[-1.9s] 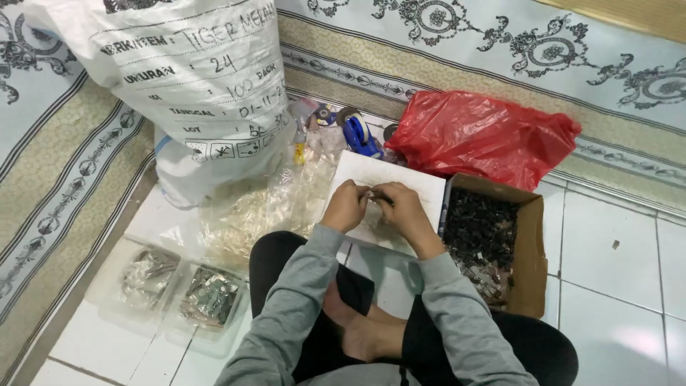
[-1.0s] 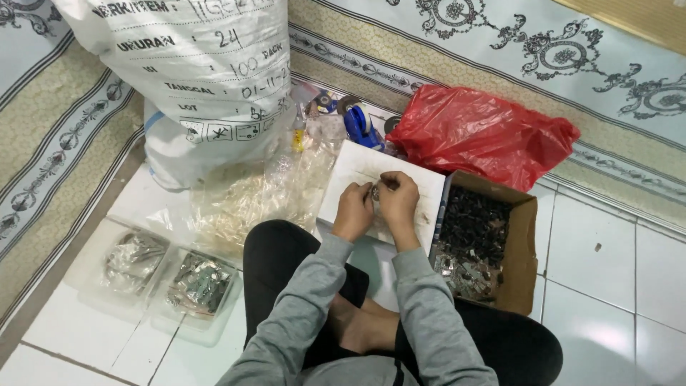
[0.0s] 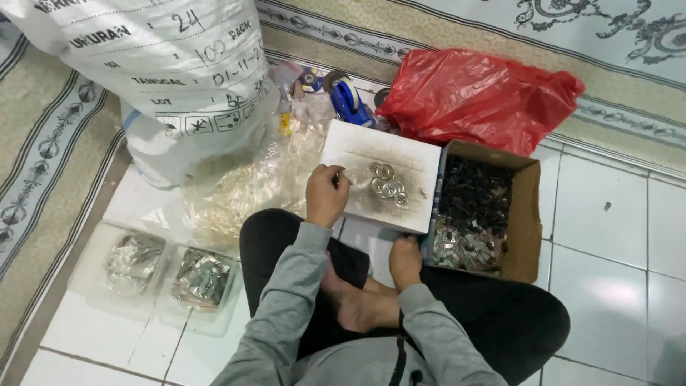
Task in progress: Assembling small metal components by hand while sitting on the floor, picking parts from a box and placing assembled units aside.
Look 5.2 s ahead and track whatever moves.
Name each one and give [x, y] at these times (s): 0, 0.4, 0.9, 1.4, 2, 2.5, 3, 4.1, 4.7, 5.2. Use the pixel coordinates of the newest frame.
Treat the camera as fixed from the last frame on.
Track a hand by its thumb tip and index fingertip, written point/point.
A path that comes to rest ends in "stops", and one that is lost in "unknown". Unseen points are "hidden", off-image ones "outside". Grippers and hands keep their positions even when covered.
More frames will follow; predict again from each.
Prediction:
small clear plastic bag for metal rings: [355, 182] [356, 182] [360, 182] [359, 182] [356, 182] [360, 179] [361, 171] [351, 158] [355, 166] [358, 168]
shiny metal ring: hidden hidden hidden hidden hidden hidden [380, 174] [370, 156] hidden hidden
left hand: [341, 175]/[343, 169] [347, 176]/[345, 171] [351, 179]/[346, 172] [348, 180]/[344, 173] [345, 179]/[342, 173] [351, 176]/[347, 167] [351, 168]/[349, 163] [340, 162]/[341, 158] [342, 162]/[343, 158] [348, 161]/[348, 158]
right hand: [403, 247]/[403, 251] [393, 245]/[401, 245] [386, 253]/[391, 249] [386, 257]/[391, 254] [379, 262]/[384, 259] [379, 190]/[383, 160] [378, 182]/[378, 170] [379, 157]/[384, 145] [368, 175]/[366, 174] [374, 154]/[368, 138]

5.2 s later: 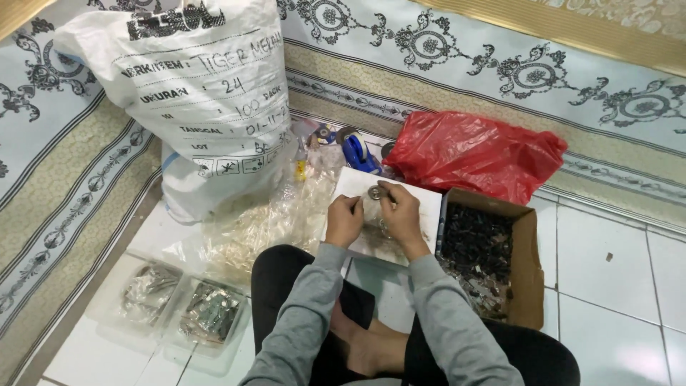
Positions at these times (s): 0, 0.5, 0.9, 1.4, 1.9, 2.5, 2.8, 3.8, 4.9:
shiny metal ring: hidden hidden hidden hidden hidden hidden hidden [380, 219] [396, 217]
right hand: [383, 195]/[378, 182] [377, 201]/[378, 187] [396, 237]/[424, 232] [386, 232]/[389, 228] [403, 214]/[402, 206] [376, 210]/[379, 193] [397, 217]/[406, 200] [378, 227]/[378, 211] [383, 220]/[392, 211]

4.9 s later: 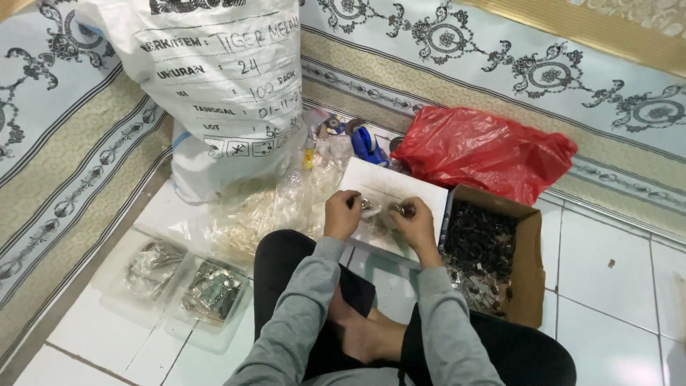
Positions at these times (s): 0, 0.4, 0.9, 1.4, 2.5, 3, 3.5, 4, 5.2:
small clear plastic bag for metal rings: [370, 208] [369, 205] [388, 212] [400, 205] [398, 202] [395, 211] [392, 202] [398, 210] [399, 214]
left hand: [359, 197]/[360, 195] [359, 195]/[360, 192] [388, 207]/[390, 202] [397, 192]/[391, 187] [401, 243]/[402, 222] [381, 236]/[381, 235] [382, 265]/[381, 261] [407, 240]/[401, 219] [386, 231]/[389, 218]
right hand: [390, 211]/[399, 203] [375, 197]/[390, 185] [396, 205]/[389, 197] [399, 199]/[402, 192] [409, 242]/[413, 223] [403, 236]/[403, 224] [384, 225]/[388, 201] [395, 261]/[394, 247] [405, 238]/[405, 228]

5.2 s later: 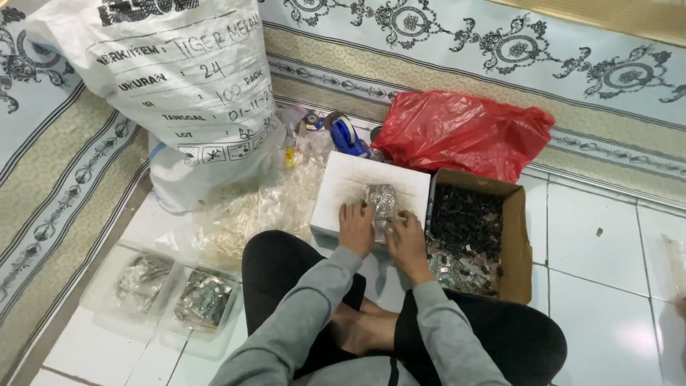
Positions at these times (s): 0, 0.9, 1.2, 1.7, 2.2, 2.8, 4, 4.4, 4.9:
small clear plastic bag for metal rings: [381, 205] [380, 200] [379, 201] [378, 201] [362, 186] [361, 194] stops
left hand: [370, 222]/[371, 210] [374, 208]/[370, 212] [372, 223]/[373, 201] [374, 238]/[379, 212] [375, 233]/[369, 199] [371, 252]/[367, 208] stops
right hand: [388, 228]/[388, 217] [388, 205]/[397, 200] [367, 232]/[374, 205] [364, 238]/[382, 208] [369, 181]/[371, 173] [370, 148]/[374, 152] [364, 158]/[363, 159] [370, 156]/[371, 155] [365, 199]/[376, 186]

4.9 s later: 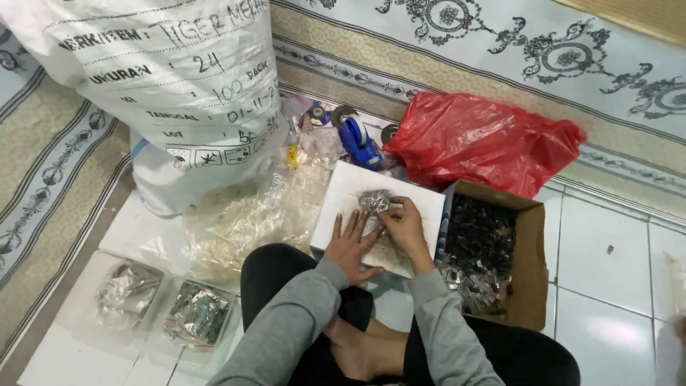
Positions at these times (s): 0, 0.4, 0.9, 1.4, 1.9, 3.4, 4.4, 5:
small clear plastic bag for metal rings: [374, 207] [374, 206] [378, 207] [392, 232] [391, 232] [385, 233] [371, 234] [201, 267]
left hand: [386, 271]/[383, 226] [386, 272]/[380, 230] [379, 229]/[380, 224] [363, 218]/[375, 217] [374, 223]/[377, 221] [379, 255]/[378, 226] [357, 228]/[344, 221] [192, 273]/[189, 263]
right hand: [380, 215]/[390, 199] [374, 215]/[390, 205] [414, 235]/[418, 230] [403, 231]/[414, 217] [408, 227]/[411, 222] [381, 250]/[388, 225] [382, 231]/[382, 228] [208, 251]/[212, 249]

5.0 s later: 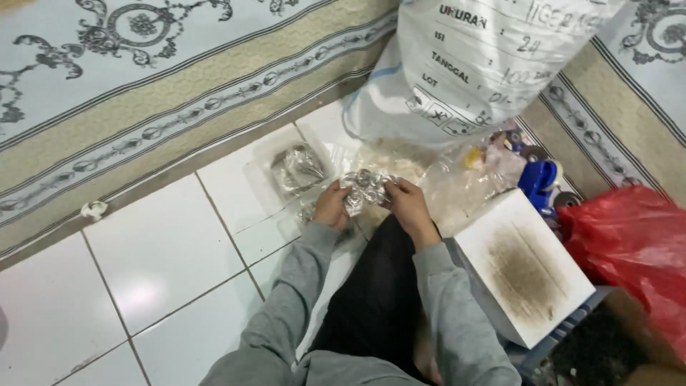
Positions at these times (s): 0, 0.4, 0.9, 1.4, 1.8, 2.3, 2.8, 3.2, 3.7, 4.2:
small clear plastic bag for metal rings: [367, 188] [326, 177] stops
left hand: [345, 187]/[344, 178] [289, 174]/[270, 163] [468, 264]/[474, 247] [522, 307]/[529, 275] [522, 305]/[537, 278] [521, 306]/[534, 277] [560, 351]/[551, 342] [551, 363]/[559, 359] [573, 359]/[581, 358] [570, 360]/[558, 353]
right hand: [382, 180]/[381, 181] [380, 180]/[388, 168] [440, 294]/[451, 280] outside outside/[540, 381] [535, 379]/[530, 379] [572, 374]/[568, 368] [572, 376]/[568, 375] [529, 360]/[528, 358] [567, 372]/[567, 368]

